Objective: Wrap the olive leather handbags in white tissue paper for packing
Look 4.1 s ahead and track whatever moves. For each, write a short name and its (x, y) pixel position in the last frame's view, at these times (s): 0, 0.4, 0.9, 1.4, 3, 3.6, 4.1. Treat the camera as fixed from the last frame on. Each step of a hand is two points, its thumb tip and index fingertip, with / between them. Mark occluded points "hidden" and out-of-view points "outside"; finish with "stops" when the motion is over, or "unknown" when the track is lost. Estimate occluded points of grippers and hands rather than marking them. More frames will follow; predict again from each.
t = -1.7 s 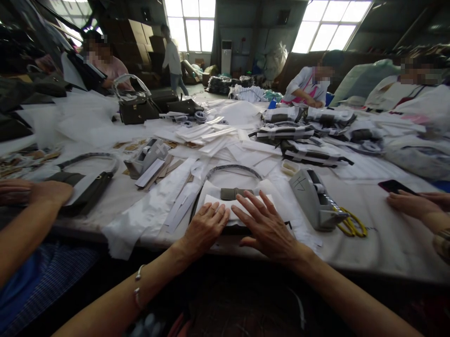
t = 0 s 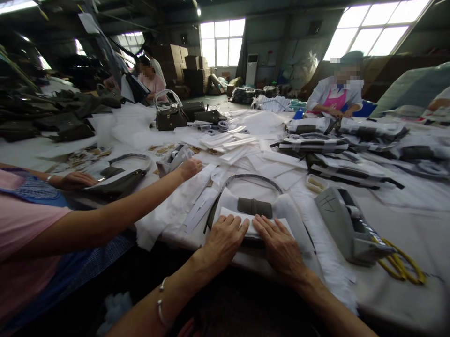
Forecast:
left hand: (240, 232)/(249, 221) (247, 238)/(254, 232) (248, 237)/(255, 227) (211, 260)/(220, 245) unknown

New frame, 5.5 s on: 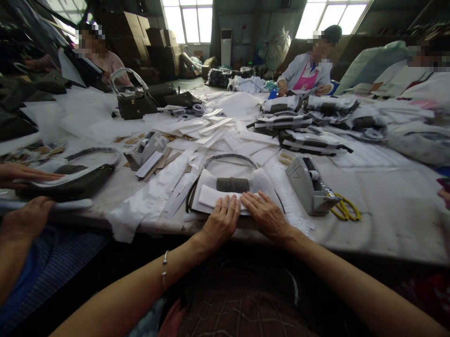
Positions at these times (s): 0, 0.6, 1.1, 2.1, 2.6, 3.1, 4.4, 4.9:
olive leather handbag: (232, 195) (227, 188) (223, 186) (222, 186) (221, 186) (221, 186) (220, 183) (216, 178)
folded white foam pad: (231, 200) (228, 190) (222, 191) (221, 190) (219, 191) (221, 191) (216, 186) (213, 179)
white tissue paper strip: hidden hidden hidden (284, 194) (284, 194) hidden (278, 211) (272, 211)
left hand: (233, 216)/(239, 202) (226, 202)/(235, 191) (227, 201)/(232, 192) (228, 200)/(234, 192) (227, 202)/(234, 194) (230, 202)/(236, 194) (219, 199)/(231, 186) (215, 190)/(222, 177)
right hand: (253, 209)/(241, 199) (246, 201)/(237, 191) (238, 197)/(232, 195) (240, 199)/(236, 195) (283, 158)/(282, 156) unknown

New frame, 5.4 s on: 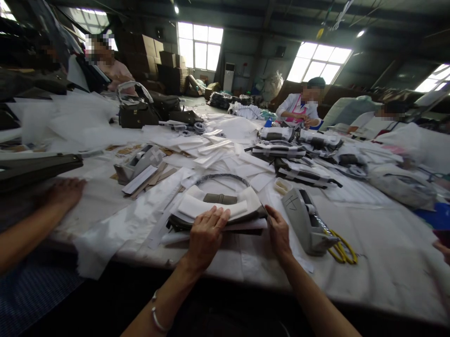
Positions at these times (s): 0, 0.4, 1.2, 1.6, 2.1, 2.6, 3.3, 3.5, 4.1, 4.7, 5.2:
olive leather handbag: (218, 210) (225, 214) (222, 215) (223, 215) (223, 215) (224, 216) stops
folded white foam pad: (214, 211) (222, 218) (222, 220) (222, 219) (222, 220) (222, 219) (219, 219) stops
white tissue paper strip: (256, 248) (252, 242) (247, 244) (248, 245) (249, 248) (250, 249) (250, 252) (251, 253) (247, 249) (252, 248) (255, 251)
left hand: (219, 225)/(231, 213) (232, 232)/(239, 223) (232, 233)/(238, 224) (233, 232)/(238, 224) (232, 233)/(238, 223) (231, 232)/(238, 224) (229, 237)/(234, 225) (238, 238)/(238, 228) (234, 238)/(238, 232) (236, 236)/(245, 227) (239, 241)/(249, 230)
right hand: (276, 212)/(272, 205) (249, 191)/(245, 192) (243, 195)/(245, 200) (240, 196)/(243, 190) (248, 186)/(251, 187) (238, 194)/(243, 191) (246, 209)/(244, 200) (245, 214)/(242, 215) (246, 223)/(242, 225) (256, 226)/(254, 227) (249, 242)/(243, 237)

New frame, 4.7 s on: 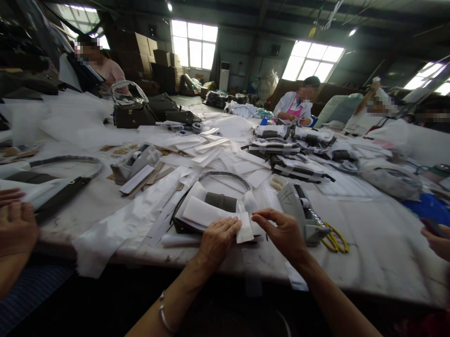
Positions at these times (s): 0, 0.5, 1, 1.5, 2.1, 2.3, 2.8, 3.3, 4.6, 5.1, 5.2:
white tissue paper strip: (247, 239) (250, 243) (249, 254) (250, 254) (249, 251) (246, 251) (244, 253) (237, 224) (241, 223) (242, 230) (242, 231)
left hand: (233, 231)/(242, 222) (236, 235)/(246, 225) (235, 236)/(245, 232) (236, 239)/(245, 232) (236, 238)/(246, 230) (235, 235)/(245, 228) (236, 237)/(243, 231) (233, 232)/(240, 225) (232, 236)/(241, 232) (240, 237)/(241, 235) (240, 236)/(241, 236)
right hand: (252, 220)/(250, 221) (245, 236)/(240, 231) (266, 295)/(256, 281) (253, 271)/(245, 268) (257, 274)/(241, 267) (253, 277)/(239, 271) (240, 260)/(235, 254) (245, 241)/(240, 230) (245, 242)/(239, 240) (254, 264)/(245, 257) (257, 278)/(244, 268)

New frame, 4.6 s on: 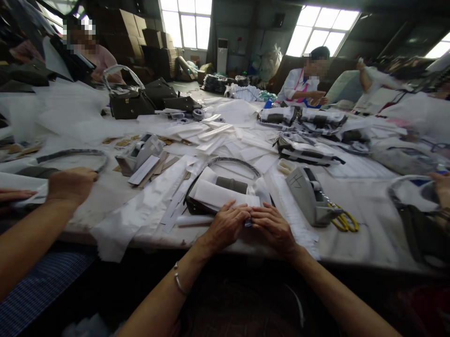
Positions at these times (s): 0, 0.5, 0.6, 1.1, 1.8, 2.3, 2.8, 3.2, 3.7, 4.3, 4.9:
white tissue paper strip: (252, 208) (253, 214) (254, 215) (253, 232) (252, 202) (251, 201) (256, 203) (255, 202) (257, 203) (253, 203) (252, 204)
left hand: (244, 220)/(252, 216) (252, 220)/(253, 219) (252, 220)/(253, 220) (252, 220)/(252, 221) (249, 213)/(249, 216) (249, 215)/(256, 213) (257, 221)/(258, 211) stops
right hand: (257, 225)/(251, 223) (268, 245)/(258, 239) (270, 258)/(258, 249) (260, 248)/(249, 249) (250, 202)/(251, 208) (248, 200)/(251, 202) (305, 186)/(306, 188) (338, 197)/(338, 206) (352, 202)/(348, 209) (331, 223)/(336, 230) (251, 203)/(248, 198)

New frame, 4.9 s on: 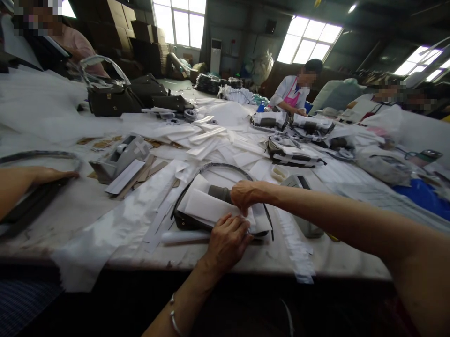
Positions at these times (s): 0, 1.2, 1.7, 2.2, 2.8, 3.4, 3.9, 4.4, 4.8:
olive leather handbag: (220, 209) (220, 209) (248, 214) (248, 213) (246, 214) (248, 214) (247, 212) (243, 218) (235, 221)
folded white foam pad: (217, 210) (217, 208) (249, 216) (250, 214) (248, 218) (248, 219) (248, 217) (244, 227) (236, 225)
white tissue paper strip: (247, 216) (240, 215) (274, 214) (272, 211) (270, 212) (271, 214) (272, 212) (270, 221) hidden
left hand: (251, 235)/(252, 226) (224, 219)/(228, 214) (234, 224)/(234, 214) (225, 206)/(225, 201) (219, 235)/(228, 224) (220, 239)/(226, 225) (222, 234)/(229, 218) (215, 242)/(221, 231) (214, 240)/(220, 231)
right hand: (245, 215)/(243, 209) (229, 239)/(227, 213) (238, 242)/(234, 207) (236, 251)/(227, 212) (239, 234)/(226, 215) (241, 232)/(226, 219) (231, 230)/(227, 214) (230, 244)/(222, 230) (185, 202)/(179, 184)

